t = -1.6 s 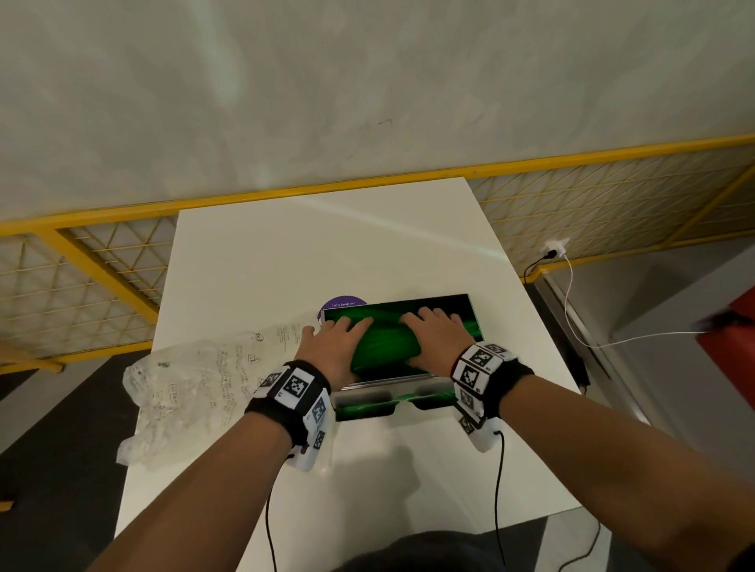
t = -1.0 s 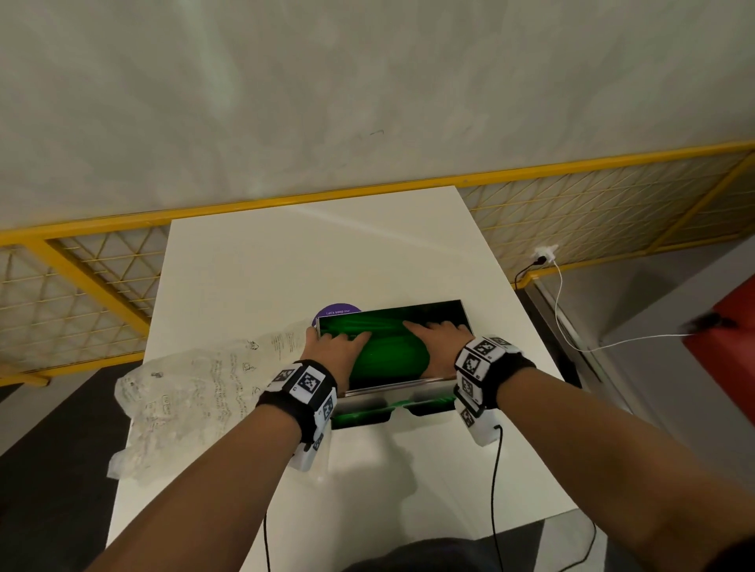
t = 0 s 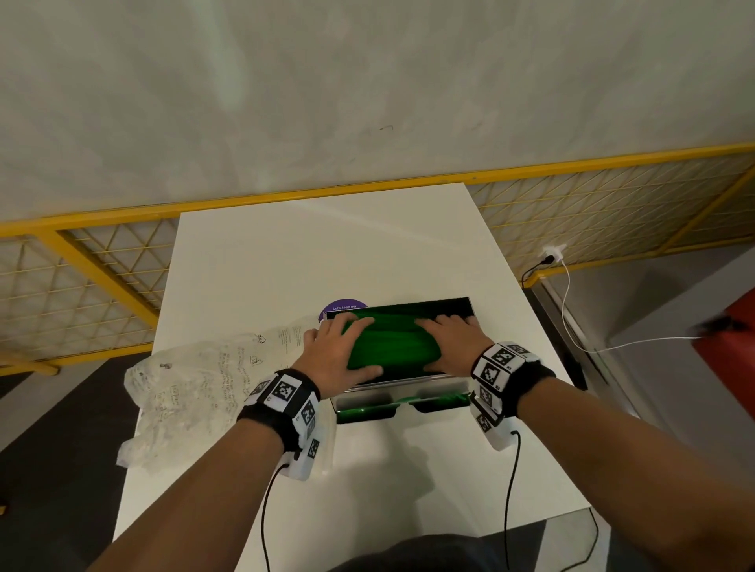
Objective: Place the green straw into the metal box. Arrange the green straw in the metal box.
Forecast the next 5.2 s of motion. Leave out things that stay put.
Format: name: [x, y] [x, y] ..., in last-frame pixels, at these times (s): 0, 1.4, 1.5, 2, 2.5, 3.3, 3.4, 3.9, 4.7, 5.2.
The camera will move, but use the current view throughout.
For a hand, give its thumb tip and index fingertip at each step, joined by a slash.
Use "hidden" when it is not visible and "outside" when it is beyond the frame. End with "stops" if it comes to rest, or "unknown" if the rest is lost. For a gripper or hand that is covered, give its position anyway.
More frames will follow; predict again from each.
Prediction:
left hand: [382, 364]/[371, 317] [337, 352]/[334, 352] [342, 352]/[341, 353] [385, 370]/[382, 345] [385, 370]/[383, 349] [385, 368]/[384, 347] [384, 363]/[380, 335] [345, 364]/[370, 346] [358, 367]/[367, 343] [365, 367]/[370, 347]
right hand: [421, 368]/[416, 319] [415, 336]/[412, 321] [440, 343]/[446, 349] [454, 428]/[452, 404] [456, 423]/[452, 406] [448, 422]/[467, 395] [456, 418]/[464, 404] [450, 415]/[446, 405] [412, 375]/[417, 344] [409, 381]/[417, 352]

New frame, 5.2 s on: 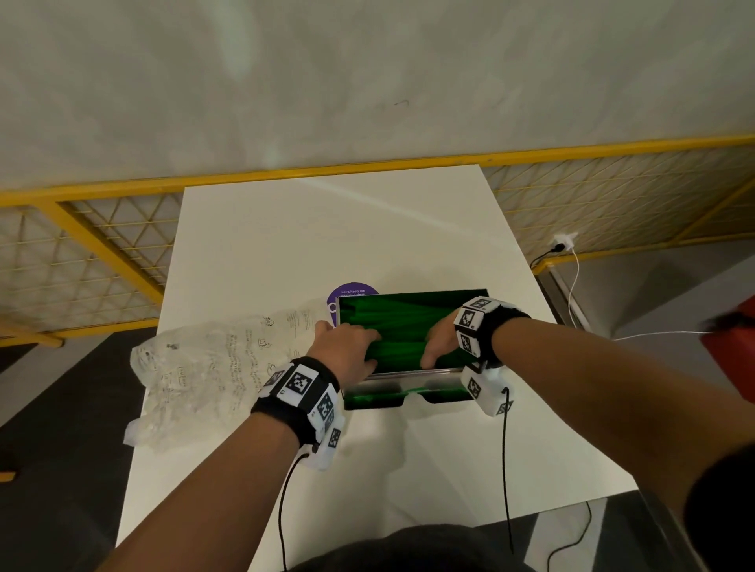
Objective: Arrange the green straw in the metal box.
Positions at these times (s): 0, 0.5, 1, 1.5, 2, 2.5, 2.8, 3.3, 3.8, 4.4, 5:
left hand: [376, 355]/[381, 334] [381, 352]/[382, 321] [392, 346]/[390, 299] [383, 343]/[394, 314] [384, 348]/[384, 313] [381, 348]/[377, 329] [375, 350]/[375, 337] [379, 353]/[377, 347] [373, 351]/[373, 327] [374, 336]/[382, 300] [355, 323]/[354, 322]
right hand: [420, 370]/[428, 340] [430, 368]/[425, 346] [427, 358]/[422, 331] [441, 337]/[468, 345] [435, 354]/[429, 315] [395, 330]/[402, 318] [398, 335]/[400, 327] [389, 349]/[399, 335] [399, 339]/[403, 329] [414, 335]/[408, 307] [457, 347]/[442, 329]

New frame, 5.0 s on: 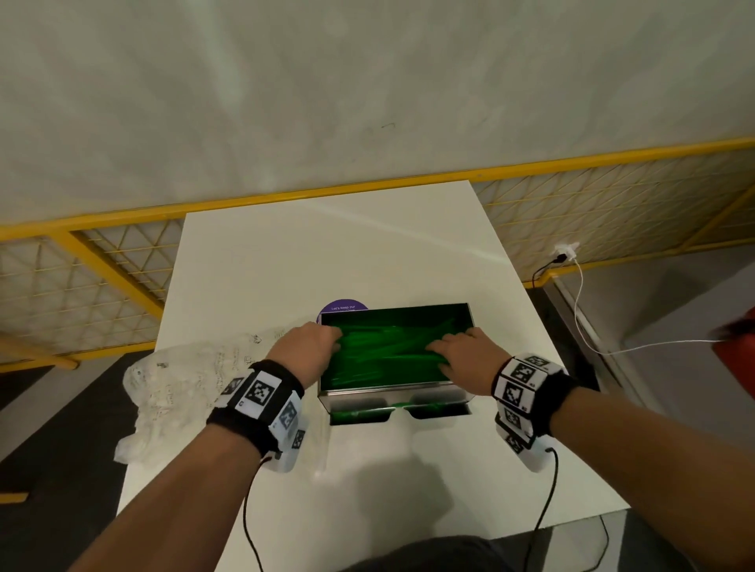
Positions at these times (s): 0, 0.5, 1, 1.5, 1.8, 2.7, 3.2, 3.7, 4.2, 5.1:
pair of green straws: hidden [312, 277] [393, 338] hidden hidden hidden hidden hidden hidden hidden
left hand: [335, 338]/[335, 338] [240, 284]/[244, 287] [333, 341]/[333, 338] [339, 345]/[339, 339] [387, 384]/[378, 352] [360, 359]/[379, 341] [338, 378]/[375, 325] [339, 357]/[371, 314] [352, 373]/[372, 320] [349, 354]/[368, 326]
right hand: [437, 360]/[424, 343] [430, 362]/[423, 342] [446, 349]/[448, 342] [428, 355]/[425, 349] [430, 355]/[427, 352] [419, 339]/[412, 325] [417, 381]/[407, 327] [427, 361]/[419, 314] [429, 363]/[420, 330] [433, 364]/[417, 317]

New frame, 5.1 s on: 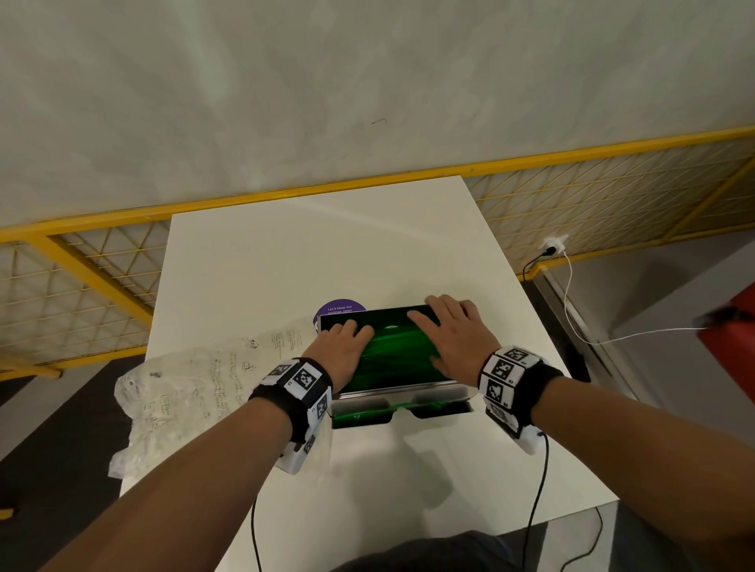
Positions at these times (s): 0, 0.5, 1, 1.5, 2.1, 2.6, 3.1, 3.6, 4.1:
left hand: [350, 356]/[368, 327] [365, 388]/[375, 323] [351, 364]/[364, 326] [357, 357]/[372, 324] [363, 365]/[372, 325] [363, 368]/[360, 326] [356, 357]/[363, 343] [378, 376]/[360, 391] [392, 374]/[372, 396]
right hand: [435, 363]/[417, 316] [427, 380]/[406, 323] [435, 361]/[418, 313] [430, 357]/[416, 324] [426, 360]/[419, 325] [433, 329]/[424, 314] [409, 363]/[413, 365] [422, 372]/[436, 380] [417, 374]/[434, 386]

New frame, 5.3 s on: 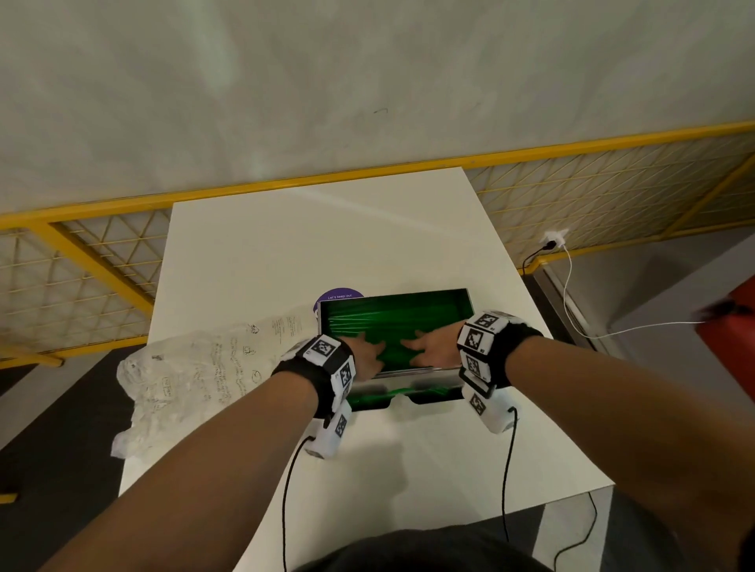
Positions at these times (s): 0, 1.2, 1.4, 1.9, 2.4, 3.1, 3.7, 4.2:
left hand: [379, 358]/[379, 343] [357, 353]/[358, 344] [361, 344]/[359, 328] [384, 352]/[384, 324] [374, 357]/[373, 325] [350, 350]/[357, 337] [330, 328]/[336, 336] [341, 338]/[341, 331]
right hand: [414, 360]/[409, 339] [422, 347]/[417, 325] [425, 337]/[412, 313] [412, 347]/[409, 321] [419, 340]/[418, 314] [420, 344]/[418, 323] [431, 351]/[420, 331] [434, 347]/[423, 335]

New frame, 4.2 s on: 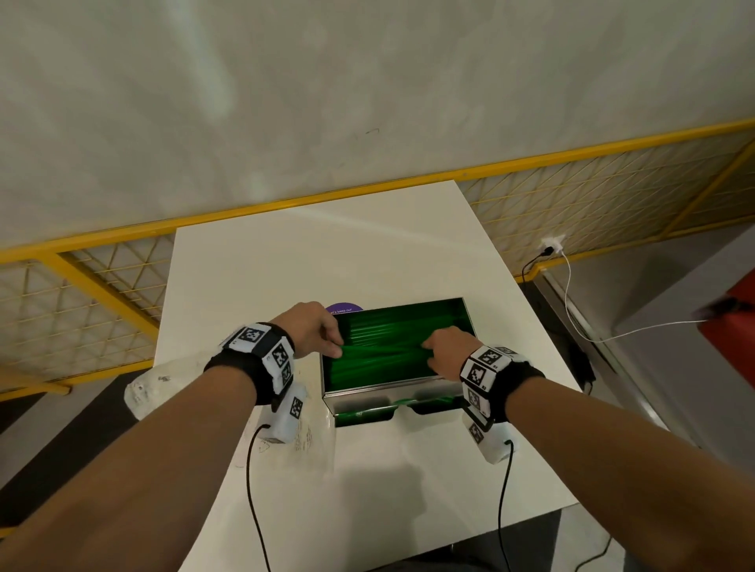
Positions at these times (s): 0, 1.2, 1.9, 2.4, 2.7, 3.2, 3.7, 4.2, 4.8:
left hand: [341, 352]/[341, 344] [318, 312]/[324, 308] [340, 348]/[345, 339] [391, 363]/[382, 357] [387, 369]/[379, 364] [399, 366]/[393, 356] [387, 364]/[391, 348] [391, 366]/[390, 354] [404, 370]/[403, 353]
right hand: [433, 357]/[422, 345] [430, 357]/[420, 345] [442, 348]/[450, 354] [440, 442]/[432, 396] [430, 429]/[423, 404] [403, 444]/[392, 397] [436, 418]/[435, 405] [447, 404]/[450, 406] [444, 399]/[447, 401]

